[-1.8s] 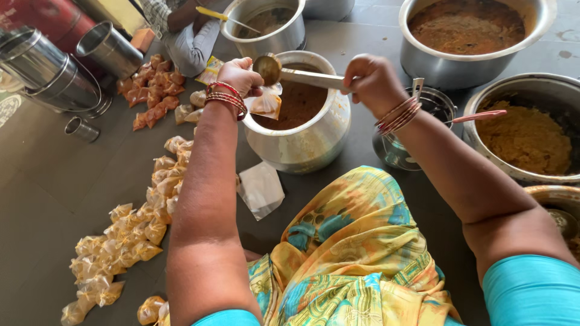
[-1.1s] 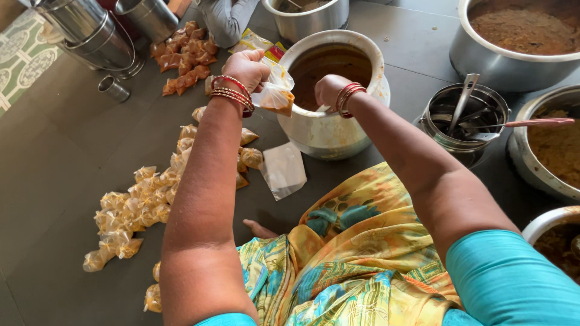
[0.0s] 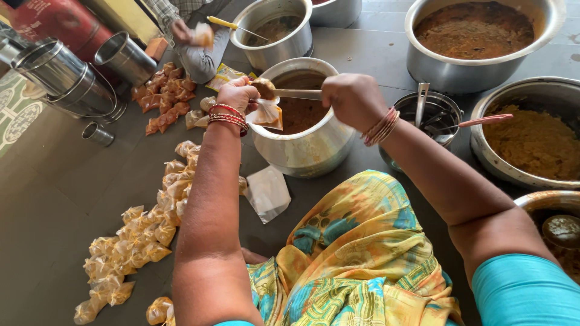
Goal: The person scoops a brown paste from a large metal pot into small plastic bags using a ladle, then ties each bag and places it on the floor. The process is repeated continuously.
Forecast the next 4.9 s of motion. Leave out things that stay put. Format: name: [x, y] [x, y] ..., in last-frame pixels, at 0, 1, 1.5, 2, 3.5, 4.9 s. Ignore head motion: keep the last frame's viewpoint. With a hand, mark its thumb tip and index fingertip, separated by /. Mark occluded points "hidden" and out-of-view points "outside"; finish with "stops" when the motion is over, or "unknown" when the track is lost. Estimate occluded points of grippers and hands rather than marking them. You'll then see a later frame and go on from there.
steel ladle: [292, 93] [314, 102] [322, 105] stops
small clear plastic bag of brown paste: [266, 111] [245, 147] [248, 179] [270, 210] [280, 210] [279, 204]
left hand: [256, 93]/[253, 78] [236, 144]/[227, 123] [240, 182]/[230, 159] [258, 218]/[251, 199] [270, 214]/[259, 203] [267, 213]/[264, 203]
right hand: [333, 97]/[328, 100] [317, 108]/[317, 108] [279, 156]/[284, 153] [280, 199]/[282, 196] [287, 202]/[285, 197] [286, 189]/[285, 185]

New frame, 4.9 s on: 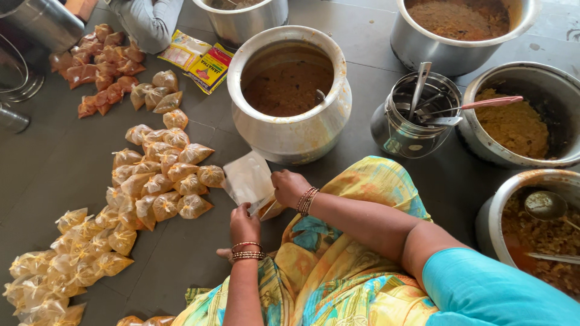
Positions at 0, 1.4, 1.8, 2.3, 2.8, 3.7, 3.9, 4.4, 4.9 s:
small clear plastic bag of brown paste: [266, 207] [272, 209] [272, 209] [272, 214] [251, 198] [238, 220] [249, 202] [274, 225] [237, 185]
left hand: [252, 217]/[248, 206] [257, 219]/[250, 201] [258, 219]/[258, 217] [260, 214]/[256, 224] [233, 198]/[231, 206] [214, 215]/[222, 217] [243, 219]/[245, 225] [246, 214]/[246, 225] [227, 209]/[229, 218]
right hand: [276, 191]/[275, 186] [284, 198]/[277, 190] [282, 202]/[282, 198] [282, 203]/[288, 198] [249, 184]/[259, 183] [255, 196]/[259, 194] [275, 209]/[275, 207] [277, 202]/[283, 202] [259, 202]/[261, 198]

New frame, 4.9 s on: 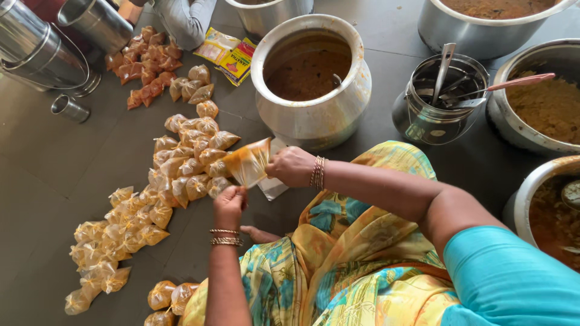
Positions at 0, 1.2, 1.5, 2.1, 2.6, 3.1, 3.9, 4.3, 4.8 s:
small clear plastic bag of brown paste: [248, 163] [281, 189] [291, 195] [288, 193] [287, 190] [280, 189] [282, 193] stops
left hand: [240, 186]/[242, 195] [280, 193]/[278, 183] [286, 193]/[284, 187] [279, 192]/[281, 187] [279, 189]/[283, 195] [273, 189]/[276, 194] [281, 194]/[279, 183] [286, 194]/[284, 191] [281, 196]/[283, 191]
right hand: [269, 178]/[271, 174] [285, 179]/[283, 178] [287, 184]/[284, 182] [293, 186]/[293, 184] [294, 186]/[297, 184] [283, 205]/[283, 200] [286, 194]/[285, 185] [288, 199]/[286, 190] [288, 199]/[293, 193]

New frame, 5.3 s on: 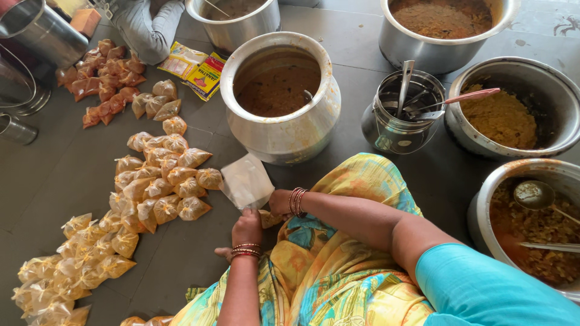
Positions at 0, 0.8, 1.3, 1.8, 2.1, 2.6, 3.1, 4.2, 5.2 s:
small clear plastic bag of brown paste: [269, 218] [262, 226] [267, 233] [266, 215] [272, 213] [278, 216] [272, 213] [265, 217] [263, 212]
left hand: [253, 218]/[253, 215] [253, 206]/[256, 212] [256, 215]/[257, 222] [263, 210]/[261, 205] [258, 207]/[255, 205] [261, 212]/[261, 200] [258, 207]/[257, 207] [261, 208]/[264, 207] [253, 211]/[249, 210]
right hand: [275, 216]/[282, 217] [271, 227]/[267, 223] [264, 220]/[261, 214] [265, 206]/[260, 203] [261, 201]/[259, 198] [268, 204]/[261, 206] [263, 208]/[254, 202] [264, 208]/[268, 205] [268, 206]/[271, 205]

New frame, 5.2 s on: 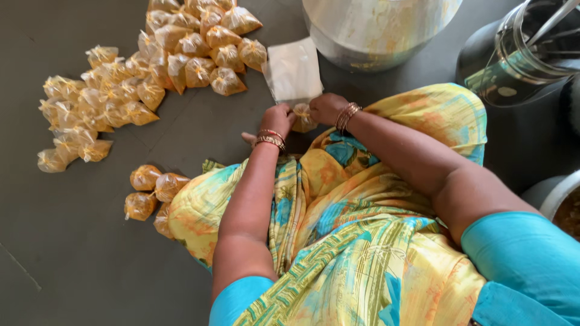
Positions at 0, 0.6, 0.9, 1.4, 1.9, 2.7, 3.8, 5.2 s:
small clear plastic bag of brown paste: [304, 118] [304, 120] [302, 122] [300, 125] [297, 129] [303, 128] [313, 121] [294, 118]
left hand: [295, 113]/[290, 111] [297, 116]/[295, 115] [301, 117]/[302, 117] [300, 123]/[297, 124] [290, 115]/[292, 124] [295, 116]/[297, 119] [303, 118]/[301, 120] [288, 106]/[293, 109]
right hand: [311, 113]/[314, 113] [310, 116]/[314, 122] [306, 131]/[313, 123] [308, 131]/[309, 124] [303, 132]/[305, 128] [302, 116]/[301, 111] [306, 114]/[301, 115] [298, 113]/[299, 108]

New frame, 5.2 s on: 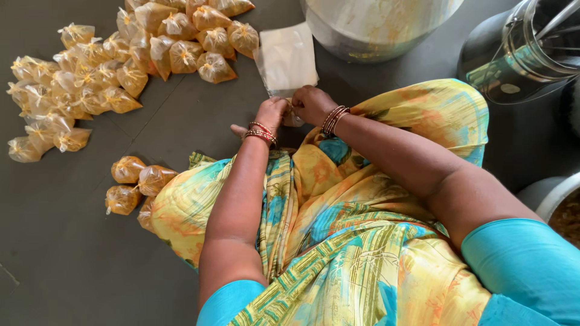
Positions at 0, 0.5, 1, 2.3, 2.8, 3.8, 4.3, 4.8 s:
small clear plastic bag of brown paste: [291, 114] [291, 117] [293, 121] [296, 117] [237, 139] [82, 196] [141, 233] [110, 237]
left hand: [285, 101]/[290, 104] [291, 105]/[290, 106] [288, 110]/[290, 109] [293, 109]/[288, 104] [298, 111]/[298, 109] [90, 195]/[80, 198] [136, 230]/[132, 235] [109, 145]/[95, 146]
right hand: [295, 109]/[296, 104] [297, 113]/[300, 109] [296, 113]/[298, 113] [298, 111]/[303, 109] [301, 109]/[303, 106] [309, 114]/[314, 112] [311, 113]/[314, 110] [296, 98]/[288, 96]

